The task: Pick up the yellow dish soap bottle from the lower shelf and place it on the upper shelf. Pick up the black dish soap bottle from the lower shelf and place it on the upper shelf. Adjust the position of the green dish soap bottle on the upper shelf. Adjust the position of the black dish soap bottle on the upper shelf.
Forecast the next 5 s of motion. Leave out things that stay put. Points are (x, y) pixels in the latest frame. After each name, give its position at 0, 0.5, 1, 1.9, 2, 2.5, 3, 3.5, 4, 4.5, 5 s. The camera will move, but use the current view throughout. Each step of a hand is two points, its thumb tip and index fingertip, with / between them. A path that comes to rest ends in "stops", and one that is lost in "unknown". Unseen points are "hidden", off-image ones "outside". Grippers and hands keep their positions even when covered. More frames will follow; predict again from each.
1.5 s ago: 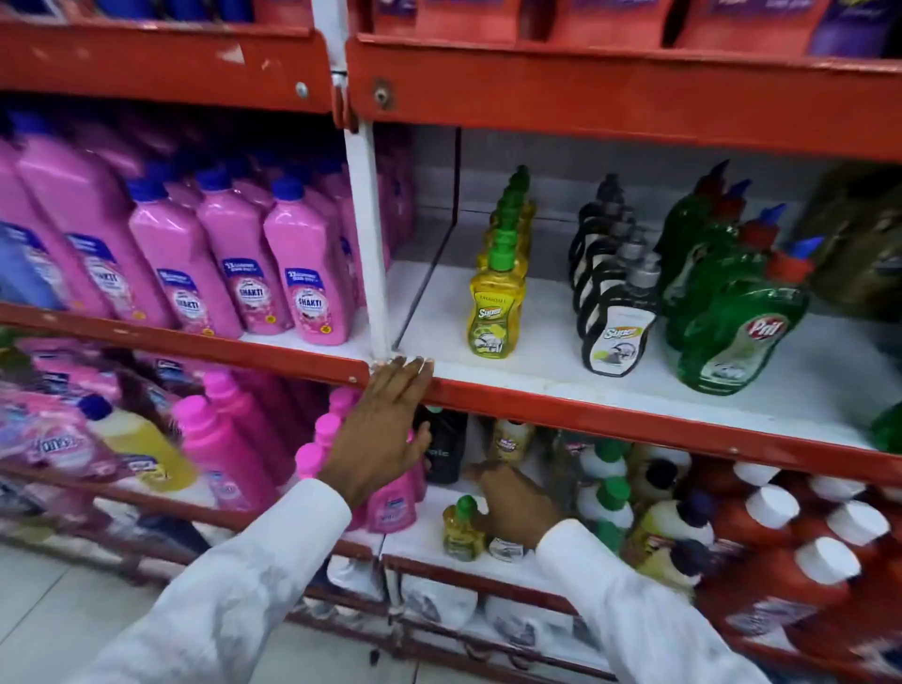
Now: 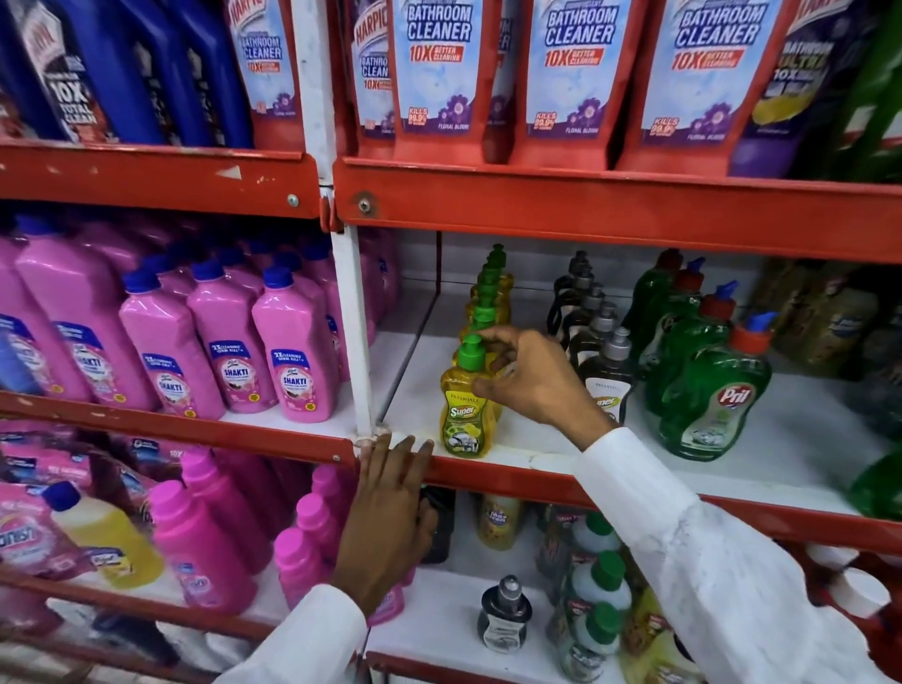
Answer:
black dish soap bottle with grey cap: (505, 618) (505, 618) (523, 594) (600, 420) (598, 419) (598, 417) (598, 417) (598, 417) (598, 417) (598, 417) (611, 423)
green Pril dish soap bottle: (881, 482) (881, 482) (881, 482) (881, 482) (881, 482) (881, 482) outside (769, 430) (741, 429) (749, 432) (749, 432)
left hand: (424, 506)/(429, 443) (480, 511)/(485, 464) (512, 509)/(520, 469) (531, 519)/(538, 475) (548, 522)/(553, 476) (636, 554)/(636, 490) (645, 550)/(643, 488) (645, 551)/(648, 489) (719, 488)/(688, 438) (632, 453)/(635, 428) (593, 460)/(594, 422)
right hand: (468, 388)/(472, 338) (520, 589)/(512, 555) (530, 615)/(525, 580) (608, 398)/(609, 360) (609, 396)/(612, 350) (824, 489)/outside (879, 460)/outside (709, 438)/(774, 427) (758, 478)/(755, 445) (790, 488)/(794, 468) (626, 456)/(625, 429)

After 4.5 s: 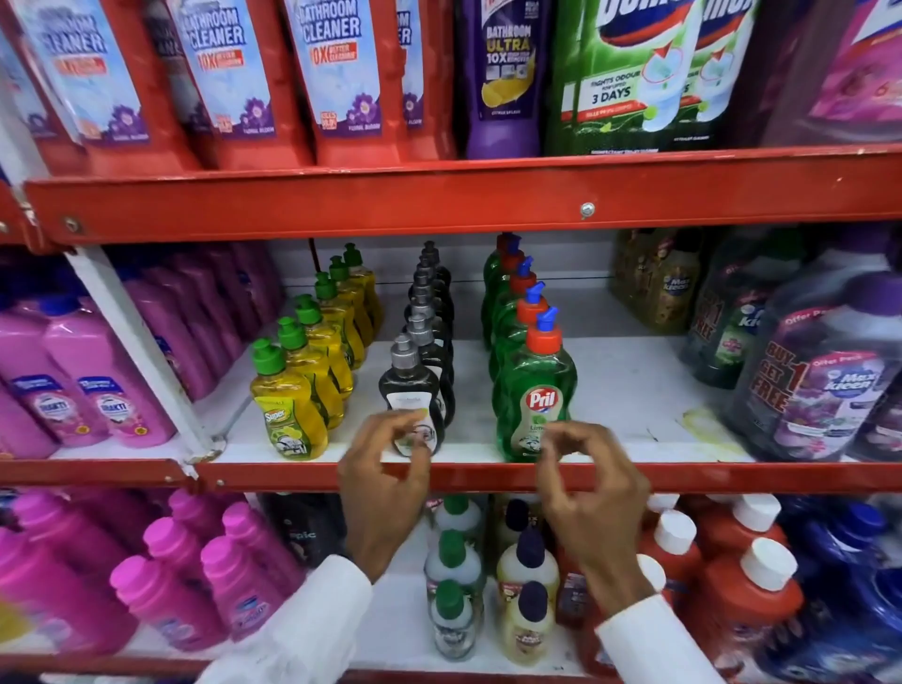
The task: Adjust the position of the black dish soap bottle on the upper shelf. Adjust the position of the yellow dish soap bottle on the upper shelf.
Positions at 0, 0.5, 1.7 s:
left hand: (419, 434)/(420, 410) (410, 445)/(409, 408) (283, 446)/(283, 409)
right hand: (549, 446)/(549, 428) (437, 436)/(438, 411) (316, 439)/(315, 412)

